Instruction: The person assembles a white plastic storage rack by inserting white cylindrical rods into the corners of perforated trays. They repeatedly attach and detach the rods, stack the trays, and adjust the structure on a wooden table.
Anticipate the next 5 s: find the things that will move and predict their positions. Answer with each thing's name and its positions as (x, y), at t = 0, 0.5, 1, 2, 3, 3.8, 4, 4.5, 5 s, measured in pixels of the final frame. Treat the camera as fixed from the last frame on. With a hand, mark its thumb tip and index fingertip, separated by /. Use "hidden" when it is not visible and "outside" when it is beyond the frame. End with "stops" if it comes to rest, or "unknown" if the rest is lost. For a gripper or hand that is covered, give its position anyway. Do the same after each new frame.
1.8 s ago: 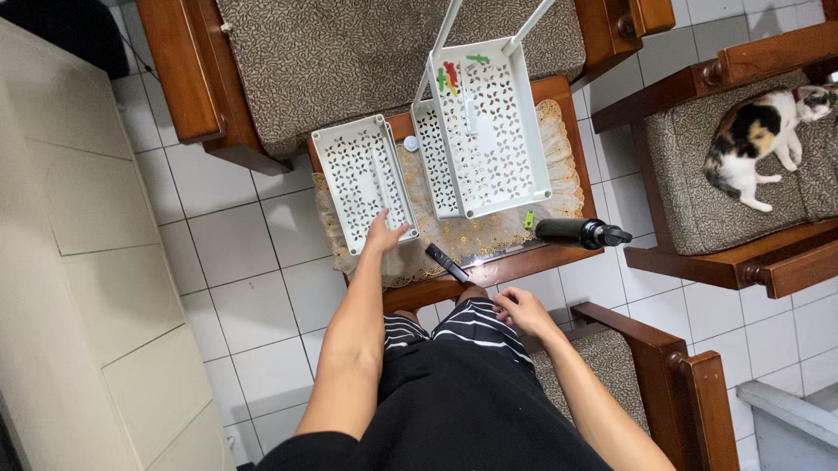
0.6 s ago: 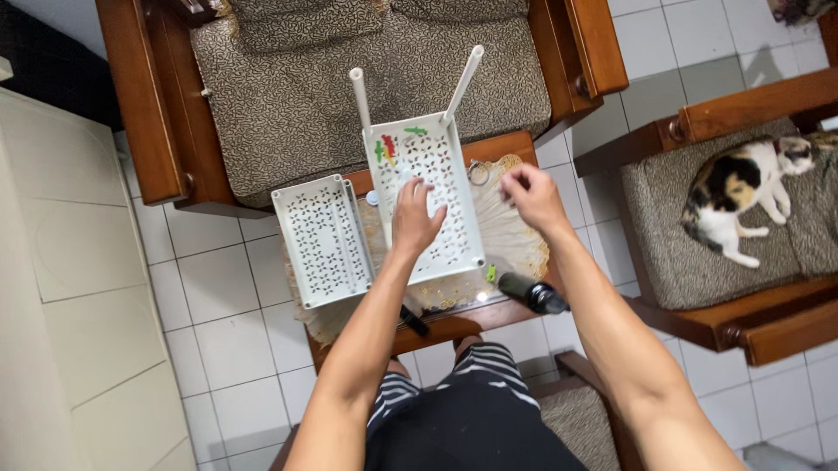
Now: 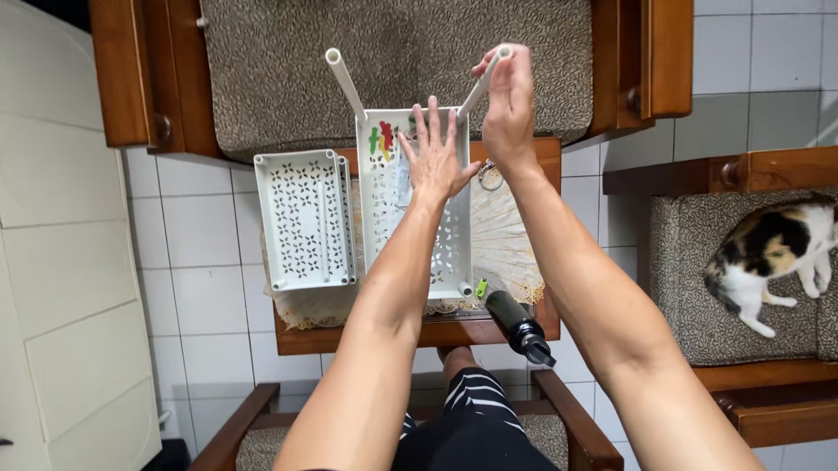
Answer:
white cylindrical rod: (482, 85) (500, 85) (490, 83) (477, 219) (298, 309) (306, 226) stops
left hand: (482, 168)/(449, 106) (491, 169)/(458, 114) (492, 168)/(458, 119) (479, 244)/(482, 197) (294, 333)/(288, 321) (315, 293)/(315, 277) (318, 283)/(316, 268) (367, 241)/(354, 209) (379, 255)/(352, 203)
right hand: (504, 60)/(485, 65) (498, 24)/(496, 80) (470, 53)/(497, 94) (549, 252)/(538, 257) (324, 369)/(326, 381) (400, 390)/(394, 400) (396, 359)/(394, 365) (383, 189)/(390, 189) (306, 76)/(319, 69)

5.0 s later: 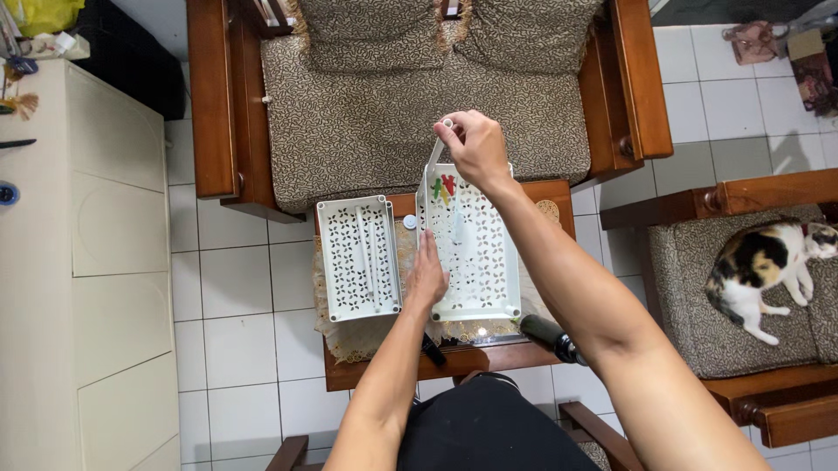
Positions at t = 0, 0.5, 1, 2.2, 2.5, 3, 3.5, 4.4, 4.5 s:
white cylindrical rod: (440, 143) (444, 166) (451, 163) (438, 159) (438, 161) (448, 157) (451, 158) (398, 357) (366, 348)
left hand: (446, 274)/(423, 231) (444, 231)/(428, 195) (458, 238)/(433, 195) (451, 237)/(425, 195) (453, 236)/(426, 191) (457, 234)/(430, 188) (450, 229)/(428, 185) (434, 378)/(436, 332) (403, 357)/(418, 344)
right hand: (436, 124)/(441, 120) (428, 134)/(436, 163) (440, 125)/(445, 157) (427, 134)/(435, 164) (419, 147)/(440, 169) (421, 148)/(442, 165) (455, 119)/(457, 147) (467, 325)/(458, 340) (444, 334)/(422, 331)

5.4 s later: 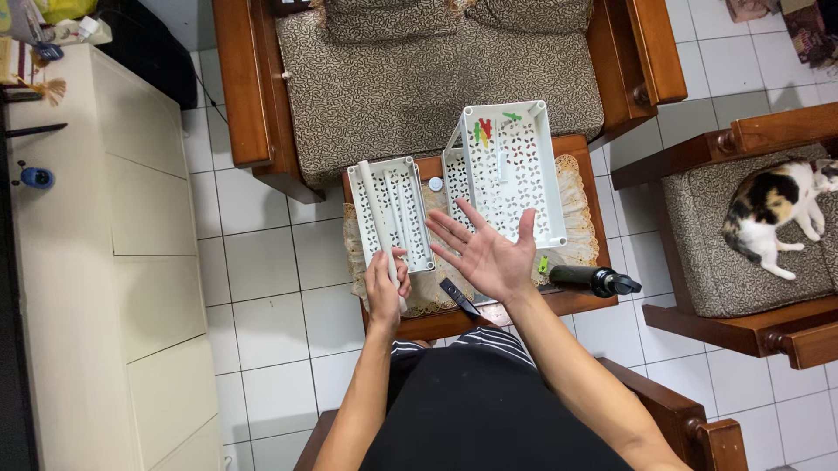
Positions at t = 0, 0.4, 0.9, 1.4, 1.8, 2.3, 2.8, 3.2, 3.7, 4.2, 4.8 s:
white perforated tray with colorful clips: (513, 177) (513, 177) (513, 177) (513, 177) (513, 177) (513, 177) (541, 178) (558, 180) (587, 193) (566, 240) (547, 233)
white perforated tray with corner posts: (457, 183) (457, 183) (457, 183) (457, 183) (457, 183) (457, 183) (514, 228) (559, 264) (611, 289) (620, 349) (560, 314)
white cylindrical rod: (378, 225) (379, 235) (384, 249) (393, 237) (391, 232) (391, 232) (391, 232) (391, 232) hidden hidden hidden
left hand: (382, 254)/(403, 254) (381, 255)/(400, 255) (387, 268)/(396, 261) (397, 256)/(380, 243) (419, 277)/(406, 269) (465, 256)/(449, 253) (508, 236)/(480, 247) (509, 233)/(499, 239) (509, 259)/(507, 254) (503, 296)/(501, 282) (552, 314)/(512, 301)
right hand: (538, 207)/(457, 198) (467, 231)/(456, 200) (469, 230)/(465, 202) (490, 243)/(474, 242) (508, 249)/(494, 251) (569, 255)/(556, 256) (678, 283)/(662, 284) (741, 267)/(726, 269) (646, 275)/(649, 243) (597, 273)/(599, 266) (573, 226)/(569, 209)

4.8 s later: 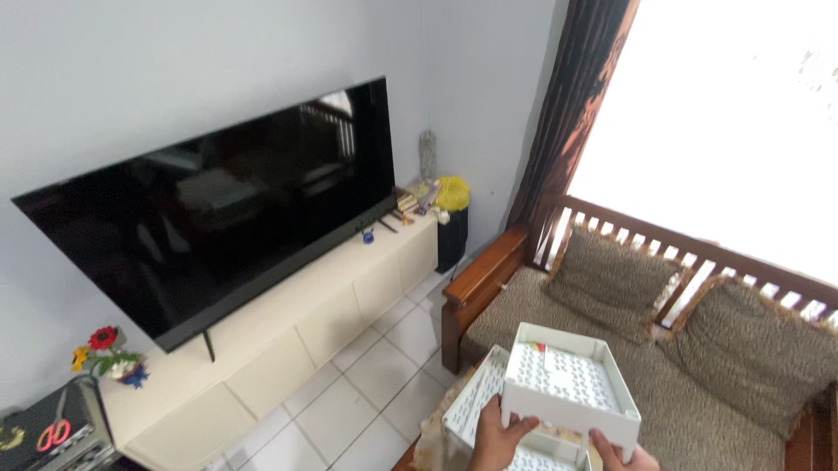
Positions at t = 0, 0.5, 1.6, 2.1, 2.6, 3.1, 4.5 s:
white perforated tray with colorful clips: (568, 382) (589, 380) (615, 378) (608, 358) (595, 347) (603, 346) (603, 349)
white perforated tray with corner posts: (543, 455) (566, 448) outside outside outside (550, 456) (554, 456)
left hand: (537, 422)/(521, 400) (552, 418)/(546, 407) (568, 416)/(564, 405) (568, 412)/(567, 411) (575, 402)/(568, 407) (569, 392)/(559, 391) (551, 379)/(541, 395)
right hand: (596, 429)/(602, 422) (603, 416)/(608, 408) (650, 446)/(655, 467) (679, 440)/(662, 464) (732, 450)/(714, 432) (698, 399)/(646, 409) (679, 412)/(649, 422)

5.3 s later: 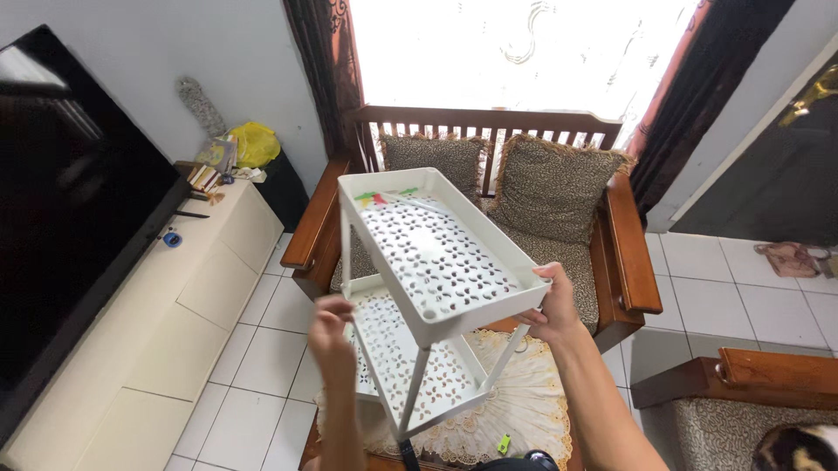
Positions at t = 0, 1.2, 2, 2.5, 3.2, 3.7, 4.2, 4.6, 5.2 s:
white perforated tray with colorful clips: (439, 251) (379, 291) (380, 267) (403, 276) (424, 268) (422, 272) (416, 265) (402, 252) (408, 248)
white perforated tray with corner posts: (412, 356) (418, 359) (434, 341) (418, 373) (426, 380) (431, 386) (430, 380) (421, 364) (431, 362)
left hand: (322, 315)/(352, 308) (247, 362)/(275, 346) (394, 326)/(407, 332) (422, 343)/(432, 337) (370, 354)/(376, 344) (382, 341)/(387, 349) (402, 349)/(380, 364) (393, 332)/(370, 350) (398, 327)/(374, 351)
right hand: (537, 267)/(511, 285) (560, 242)/(517, 245) (450, 290)/(428, 293) (435, 301)/(439, 293) (480, 277)/(462, 275) (479, 274)/(460, 275) (484, 262)/(460, 264) (464, 323)/(454, 322) (470, 307)/(460, 313)

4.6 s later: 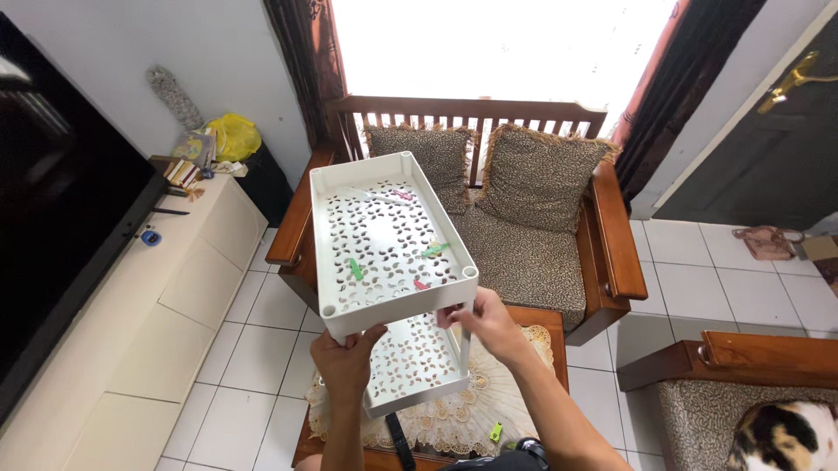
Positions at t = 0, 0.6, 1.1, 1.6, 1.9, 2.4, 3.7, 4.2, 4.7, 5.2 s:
white perforated tray with colorful clips: (389, 243) (394, 238) (391, 226) (392, 227) (390, 220) (384, 213) (411, 217) (413, 216) (401, 207) (399, 230)
white perforated tray with corner posts: (411, 357) (422, 354) (418, 348) (417, 347) (417, 336) (416, 326) (408, 337) (413, 335) (417, 332) (428, 352)
left hand: (382, 325)/(359, 345) (387, 320)/(363, 346) (380, 310)/(360, 337) (385, 309)/(361, 335) (382, 296)/(359, 322) (373, 280)/(351, 305) (393, 292)/(383, 292) (400, 286)/(387, 285) (365, 282)/(362, 309) (342, 313)/(362, 340)
right hand: (454, 313)/(444, 312) (460, 297)/(450, 304) (453, 294)/(457, 301) (459, 285)/(454, 292) (452, 268)/(446, 280) (439, 257)/(436, 263) (484, 242)/(467, 267) (488, 238)/(466, 260) (471, 265)/(450, 276) (469, 270)/(451, 262)

